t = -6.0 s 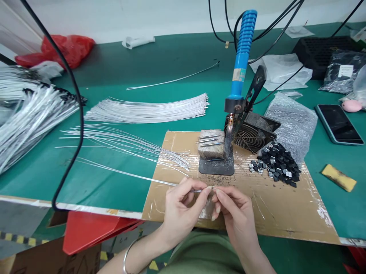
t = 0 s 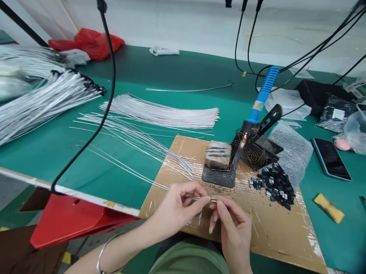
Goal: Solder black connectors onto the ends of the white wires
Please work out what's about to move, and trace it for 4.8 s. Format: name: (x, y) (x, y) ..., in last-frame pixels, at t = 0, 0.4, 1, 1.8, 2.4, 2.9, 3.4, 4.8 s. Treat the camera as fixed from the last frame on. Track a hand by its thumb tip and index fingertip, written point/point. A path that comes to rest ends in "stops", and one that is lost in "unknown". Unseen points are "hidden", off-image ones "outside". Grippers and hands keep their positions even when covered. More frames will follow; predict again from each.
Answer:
pair of white wires: (146, 179) (151, 180) (151, 177) (152, 178) (155, 180) (156, 181) (157, 182) (151, 188)
left hand: (212, 198)/(208, 206) (213, 200)/(212, 208) (212, 202)/(209, 211) (213, 202)/(208, 213) (215, 204)/(209, 214) (216, 202)/(210, 211) (214, 201)/(212, 211) (217, 199)/(216, 208)
right hand: (218, 205)/(214, 200) (217, 204)/(213, 203) (219, 206)/(214, 207) (218, 207)/(214, 206) (220, 207)/(216, 211) (223, 205)/(217, 205) (225, 204)/(219, 205) (229, 203)/(219, 199)

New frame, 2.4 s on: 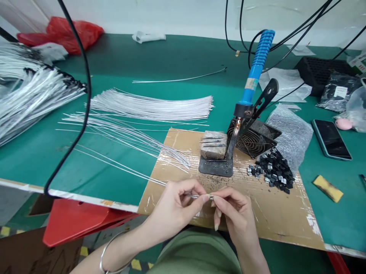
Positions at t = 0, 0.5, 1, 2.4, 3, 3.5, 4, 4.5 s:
pair of white wires: (144, 177) (145, 177) (146, 178) (138, 185) (139, 183) (145, 177) (146, 179) (142, 181)
left hand: (210, 195)/(205, 205) (211, 193)/(206, 202) (209, 192)/(209, 202) stops
right hand: (216, 198)/(212, 202) (218, 196)/(212, 196) (219, 194)/(214, 196) (224, 193)/(214, 190) (220, 196)/(215, 198) stops

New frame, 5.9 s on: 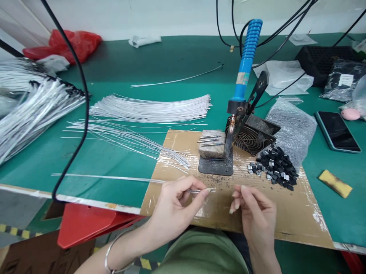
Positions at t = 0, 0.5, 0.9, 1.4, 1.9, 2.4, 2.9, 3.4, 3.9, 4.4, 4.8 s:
pair of white wires: (137, 179) (134, 138) hidden hidden hidden hidden hidden hidden hidden hidden hidden
single white wire: hidden hidden hidden hidden (134, 118) (128, 143) (142, 162) (139, 166) (141, 164) (144, 166) (146, 170)
left hand: (205, 189)/(204, 199) (191, 160)/(192, 165) (184, 140)/(186, 137) (197, 122)/(196, 115) (196, 111)/(196, 109) (192, 157)/(193, 163) (201, 187)/(196, 195) (201, 187)/(198, 193) (196, 174)/(195, 178) (190, 129)/(193, 128) (199, 123)/(200, 120)
right hand: (242, 188)/(236, 189) (253, 190)/(245, 191) (250, 191)/(242, 192) (248, 192)/(241, 191) (247, 194)/(242, 193) (244, 193)/(237, 194) (208, 194)/(204, 199) (209, 193)/(207, 199) stops

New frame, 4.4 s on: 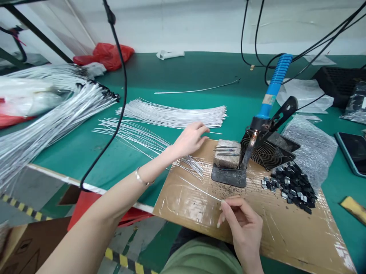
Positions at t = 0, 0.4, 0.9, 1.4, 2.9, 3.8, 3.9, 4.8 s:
single white wire: (166, 127) (165, 126) (170, 154) (170, 161) (166, 159) stops
left hand: (206, 137)/(209, 136) (214, 132)/(216, 130) (213, 176)/(213, 181) (216, 191)/(212, 198) (224, 195)/(219, 205) (224, 199)/(219, 210) (225, 201)/(219, 212) (222, 197)/(220, 207)
right hand: (223, 203)/(221, 211) (223, 204)/(222, 211) (224, 202)/(222, 209) (228, 201)/(225, 208) (239, 199)/(234, 207) (230, 203)/(226, 205) (230, 204)/(227, 206) (233, 200)/(227, 203)

